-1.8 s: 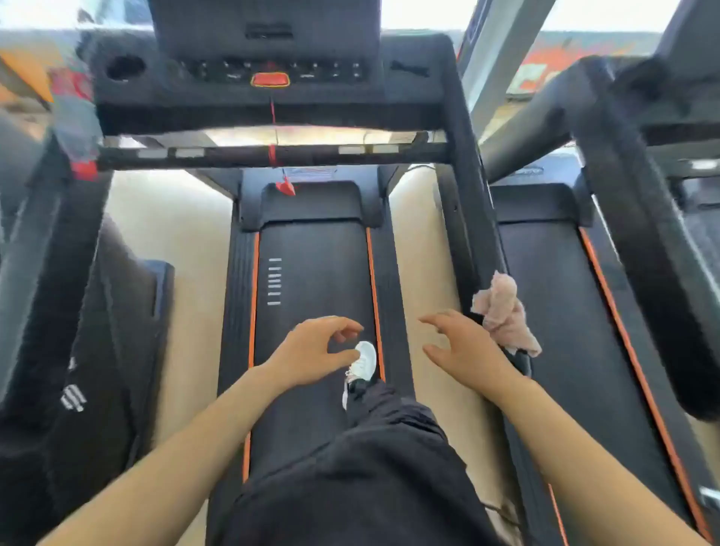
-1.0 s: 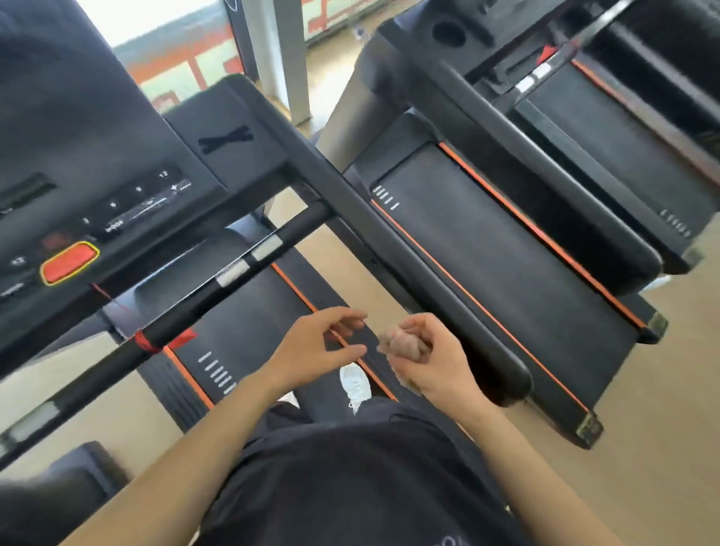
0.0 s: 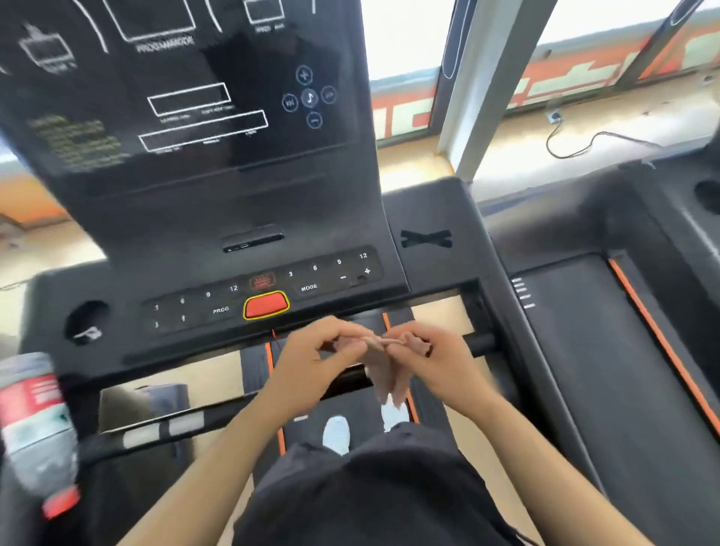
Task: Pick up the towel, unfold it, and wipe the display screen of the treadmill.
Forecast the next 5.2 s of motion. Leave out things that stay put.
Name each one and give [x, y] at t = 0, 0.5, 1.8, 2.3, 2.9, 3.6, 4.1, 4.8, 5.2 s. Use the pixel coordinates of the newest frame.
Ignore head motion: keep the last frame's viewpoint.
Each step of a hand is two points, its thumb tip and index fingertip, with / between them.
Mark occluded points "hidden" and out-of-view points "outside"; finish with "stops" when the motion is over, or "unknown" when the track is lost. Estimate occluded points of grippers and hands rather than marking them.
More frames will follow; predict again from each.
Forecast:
small pink towel: [386, 362] [366, 296] [341, 132] [361, 131] outside [294, 28] [311, 111] outside [270, 131]
left hand: [362, 346]/[373, 339] [357, 315]/[359, 293] [313, 167]/[325, 145] [349, 171]/[366, 127] outside [313, 92]/[315, 27] [310, 156]/[319, 105] [247, 50]/outside [274, 180]/[272, 129]
right hand: [392, 349]/[385, 343] [368, 287]/[368, 291] [358, 166]/[347, 120] [371, 129]/[384, 84] [324, 11]/outside [340, 53]/[354, 8] [361, 122]/[362, 109] outside outside

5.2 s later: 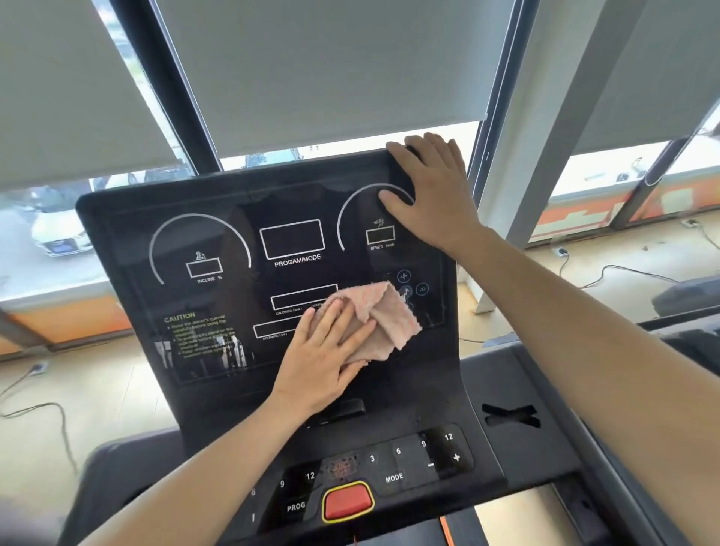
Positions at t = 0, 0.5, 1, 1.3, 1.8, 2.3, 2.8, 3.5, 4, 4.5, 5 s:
small pink towel: [371, 321] [304, 193] [276, 273] [271, 330] [156, 219] [194, 357] [226, 393] [257, 410] [404, 379] [446, 396] [394, 404]
left hand: [364, 359]/[368, 314] [325, 238]/[302, 170] [308, 310]/[263, 261] [306, 359]/[257, 318] [217, 247]/[137, 203] [239, 358]/[171, 354] [243, 425]/[216, 393] [222, 485]/[195, 468] [251, 486]/[202, 474] [261, 483]/[208, 471] [257, 490]/[212, 474]
right hand: [386, 190]/[395, 148] [378, 193]/[396, 150] [301, 202]/[291, 157] [290, 226]/[276, 172] [285, 221]/[276, 174] [284, 219]/[275, 174] [253, 375]/[233, 350] [270, 432]/[252, 399] [408, 407]/[398, 376] [433, 440]/[424, 410] [382, 460]/[365, 425]

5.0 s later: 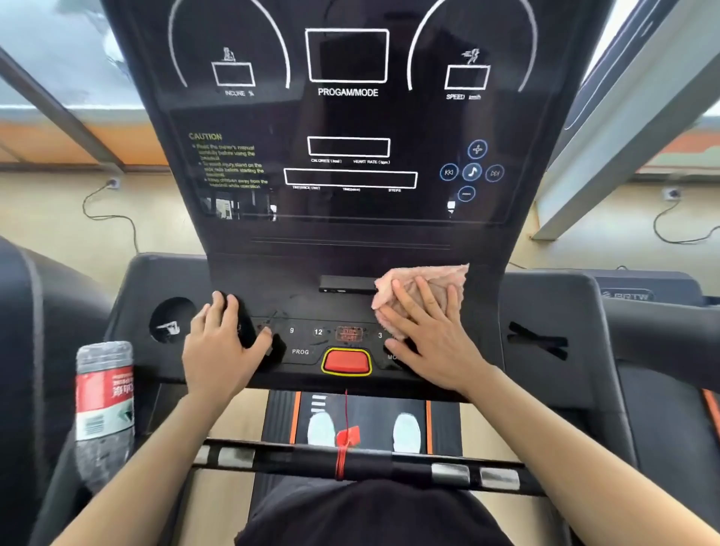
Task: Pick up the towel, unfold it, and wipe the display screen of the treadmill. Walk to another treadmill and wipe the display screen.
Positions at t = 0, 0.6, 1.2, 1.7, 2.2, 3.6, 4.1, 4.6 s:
small pink towel: [416, 295] [289, 285] [219, 302] [232, 301] [276, 334] [402, 370] [392, 490] outside
left hand: [268, 329]/[232, 305] [239, 342]/[222, 303] [213, 354]/[210, 327] [248, 333]/[250, 295] [319, 370]/[305, 325] [396, 395]/[422, 373] [391, 478]/[396, 480] outside
right hand: [388, 340]/[381, 306] [280, 329]/[267, 294] [260, 342]/[248, 327] [355, 369]/[377, 322] [390, 372]/[418, 325] [502, 426]/[519, 390] [431, 528]/[450, 491] outside

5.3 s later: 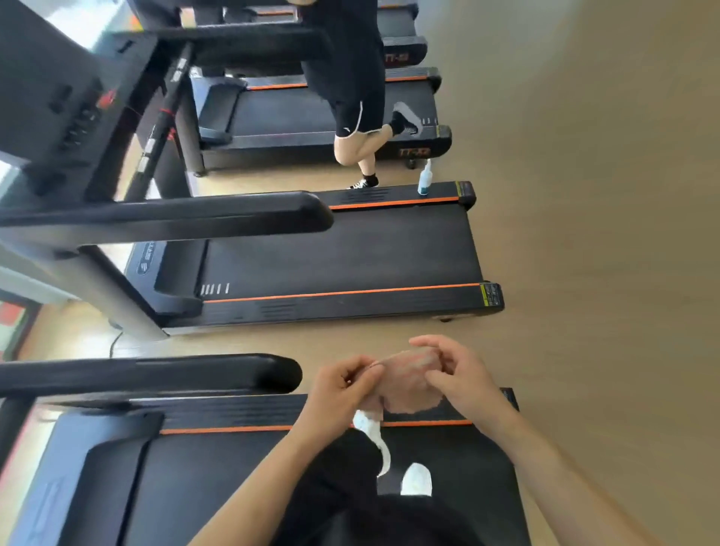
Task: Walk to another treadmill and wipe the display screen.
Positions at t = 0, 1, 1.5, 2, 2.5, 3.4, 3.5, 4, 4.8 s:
small pink towel: [404, 381] [371, 170] [336, 114] [215, 97] [129, 89] outside outside outside outside
left hand: [379, 370]/[391, 379] [350, 169]/[353, 171] [312, 132]/[316, 130] [215, 129]/[215, 120] [127, 113]/[116, 99] [8, 131]/outside [8, 132]/outside [14, 132]/outside [12, 129]/outside
right hand: [429, 378]/[409, 344] [387, 145]/[390, 144] [332, 87]/[337, 84] [223, 75]/[217, 68] [110, 73]/[106, 78] outside outside outside outside

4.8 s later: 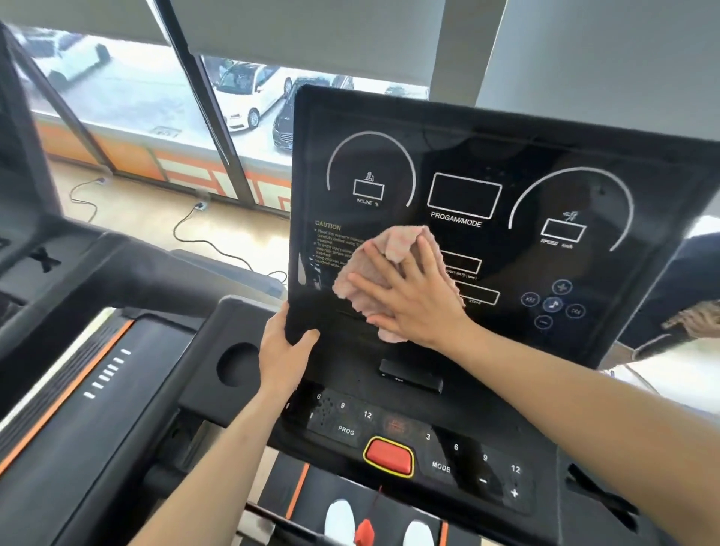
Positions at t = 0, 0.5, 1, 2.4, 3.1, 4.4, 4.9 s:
small pink towel: [394, 276] [450, 180] [434, 289] [555, 310] [556, 350] [523, 378] [439, 342]
left hand: [313, 330]/[288, 304] [315, 330]/[289, 302] [329, 330]/[295, 306] [388, 365]/[377, 327] [387, 368]/[377, 327] [385, 381]/[379, 326] [351, 382]/[352, 337]
right hand: [370, 314]/[353, 266] [406, 208]/[408, 139] [406, 319]/[397, 270] [524, 324]/[543, 278] [538, 361]/[554, 319] [502, 391]/[497, 350] [412, 368]/[400, 322]

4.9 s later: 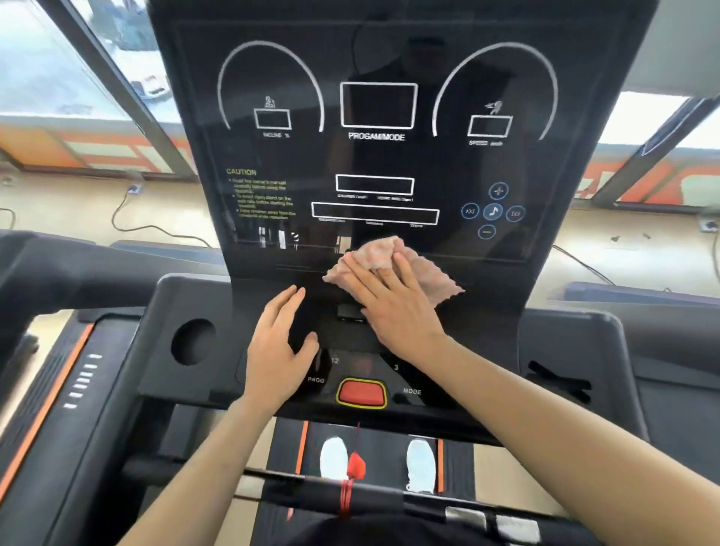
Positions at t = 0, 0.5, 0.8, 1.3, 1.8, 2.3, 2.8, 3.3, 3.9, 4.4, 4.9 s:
small pink towel: [390, 276] [331, 293] [332, 287] [266, 302] [337, 306] [480, 332] [428, 348] [278, 345] [234, 363] [324, 358] [435, 369]
left hand: [310, 334]/[301, 289] [322, 334]/[334, 302] [333, 316]/[343, 281] [280, 327]/[262, 288] [384, 346]/[362, 298] [498, 400]/[506, 343] [431, 399]/[448, 352] [287, 372]/[297, 333] [254, 386]/[243, 343] [346, 388]/[345, 345] [452, 408]/[461, 366]
right hand: [369, 307]/[347, 263] [364, 311]/[347, 294] [419, 330]/[422, 289] [439, 340]/[439, 302] [482, 370]/[492, 339] [526, 409]/[527, 391] [476, 400]/[504, 379] [444, 414]/[487, 389] [399, 430]/[415, 396] [462, 454]/[499, 428] [516, 471]/[530, 435]

